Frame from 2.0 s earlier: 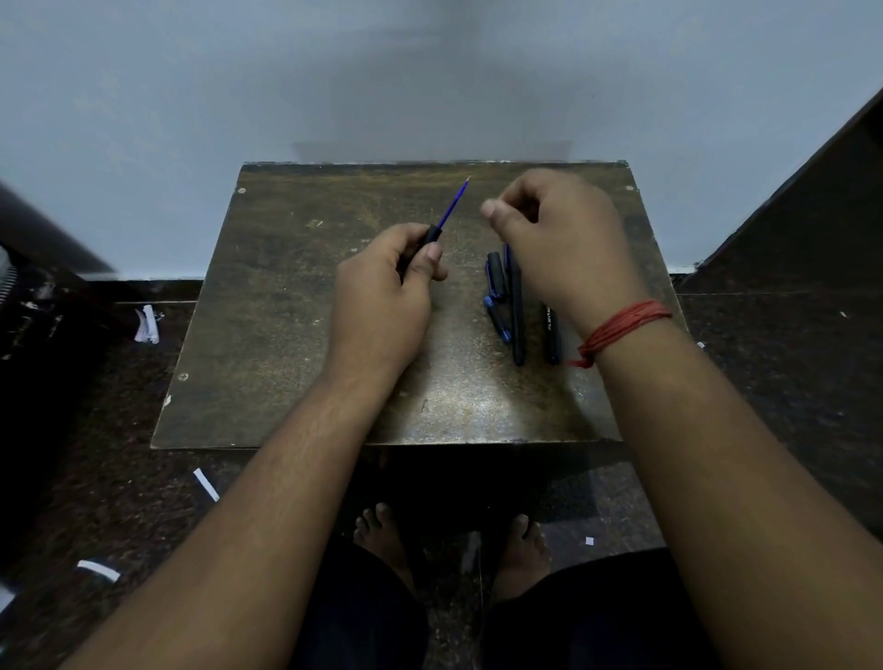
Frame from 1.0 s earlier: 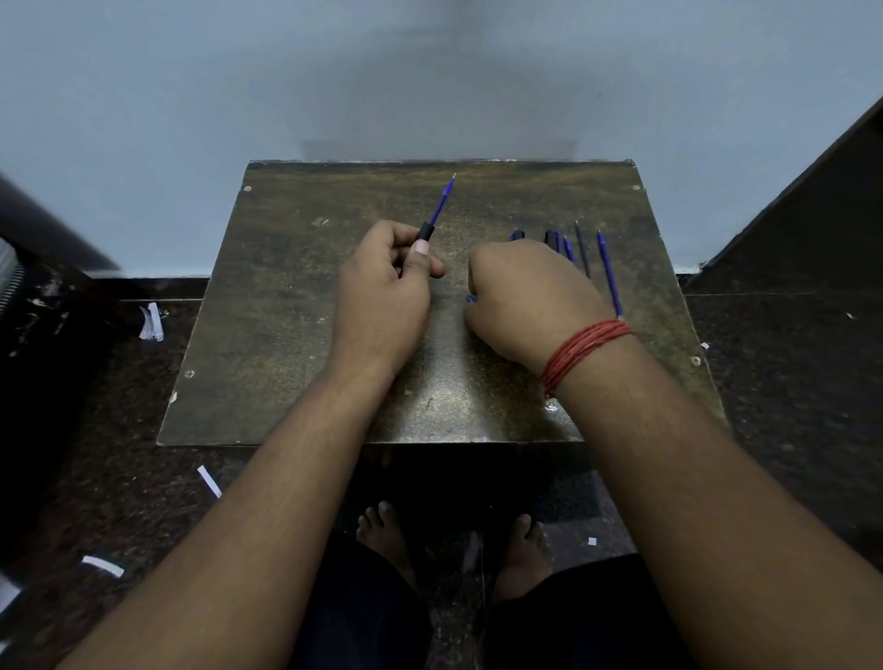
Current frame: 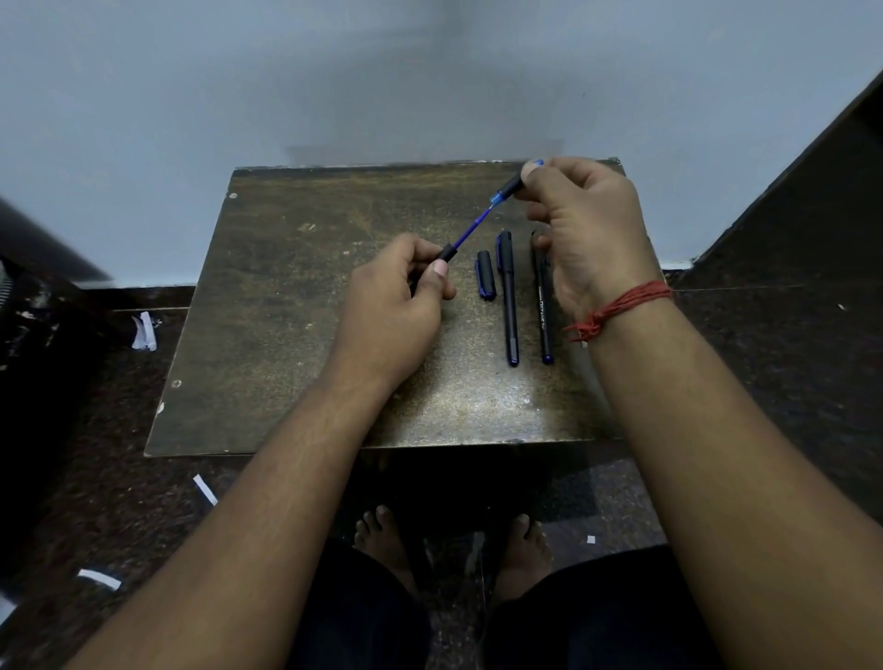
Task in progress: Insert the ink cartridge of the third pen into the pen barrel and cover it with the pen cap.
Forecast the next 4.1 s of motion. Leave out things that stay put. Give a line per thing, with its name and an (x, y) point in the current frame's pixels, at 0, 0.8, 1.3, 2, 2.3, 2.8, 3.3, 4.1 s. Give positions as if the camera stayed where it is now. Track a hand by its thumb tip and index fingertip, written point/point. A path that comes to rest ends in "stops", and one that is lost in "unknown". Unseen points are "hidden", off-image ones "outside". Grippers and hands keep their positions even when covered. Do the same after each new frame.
black pen grip with blue tip: (513, 185) (469, 226) (464, 240) stops
right hand: (525, 169)/(525, 176) (485, 219)/(478, 209) (475, 220)/(474, 226) (470, 202)/(482, 221) (471, 216)/(475, 232) (460, 205)/(484, 241) (465, 198)/(481, 231) (465, 215)/(480, 229)

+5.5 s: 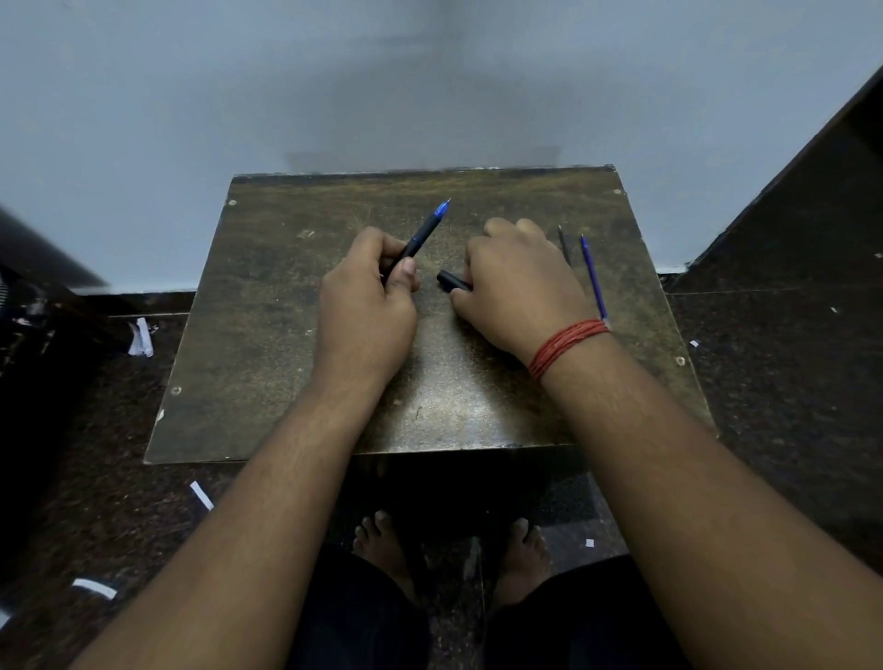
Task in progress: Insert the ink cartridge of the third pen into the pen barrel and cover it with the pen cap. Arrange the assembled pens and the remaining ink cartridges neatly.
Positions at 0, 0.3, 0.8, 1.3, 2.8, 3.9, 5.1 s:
pen barrel with blue refill: (396, 263) (396, 262) (420, 271) (424, 271) (450, 299) (400, 313) (401, 312)
black pen grip with blue tip: (429, 225) (428, 225) (460, 237) hidden hidden hidden hidden
black pen cap: (454, 283) (470, 234) (511, 203) (472, 224) hidden hidden hidden
capped black pen: (508, 305) (508, 305) (508, 305) (508, 305) (495, 304) (413, 311) (414, 309)
capped black pen: (543, 327) (543, 327) (543, 327) (543, 327) (510, 344) (420, 316) (439, 309)
blue ink refill: hidden hidden (568, 314) (568, 314) (568, 314) (568, 314) (563, 280)
black ink refill: (564, 247) (564, 247) (564, 247) (564, 247) (564, 247) (564, 247) (573, 275)
blue ink refill: (595, 280) (595, 280) (595, 280) (595, 280) (595, 280) (595, 280) (559, 274)
left hand: (406, 259)/(413, 257) (403, 257)/(411, 258) (428, 269)/(432, 263) (428, 270)/(435, 266) (459, 287)/(439, 275) (402, 293)/(393, 289) (572, 345)/(554, 297)
right hand: (449, 274)/(468, 266) (468, 238)/(481, 237) (534, 179)/(509, 188) (469, 217)/(485, 200) (495, 295)/(507, 268) (420, 311)/(424, 287) (573, 271)/(556, 257)

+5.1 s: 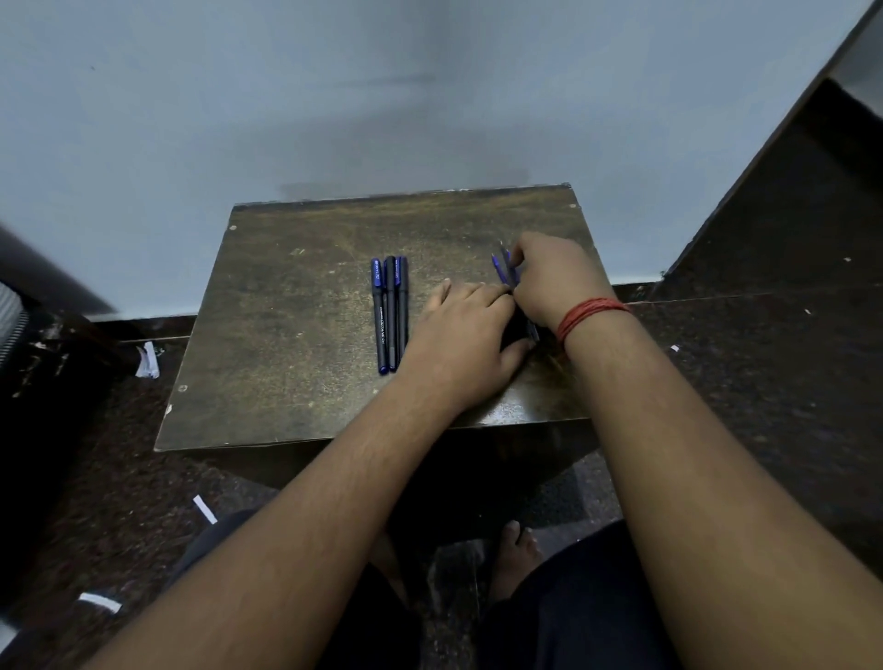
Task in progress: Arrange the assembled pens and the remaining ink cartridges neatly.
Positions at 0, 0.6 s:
black ink refill: (510, 269) (495, 283)
blue ink refill: (516, 276) (498, 287)
left hand: (529, 337)/(514, 297) (517, 343)/(498, 289)

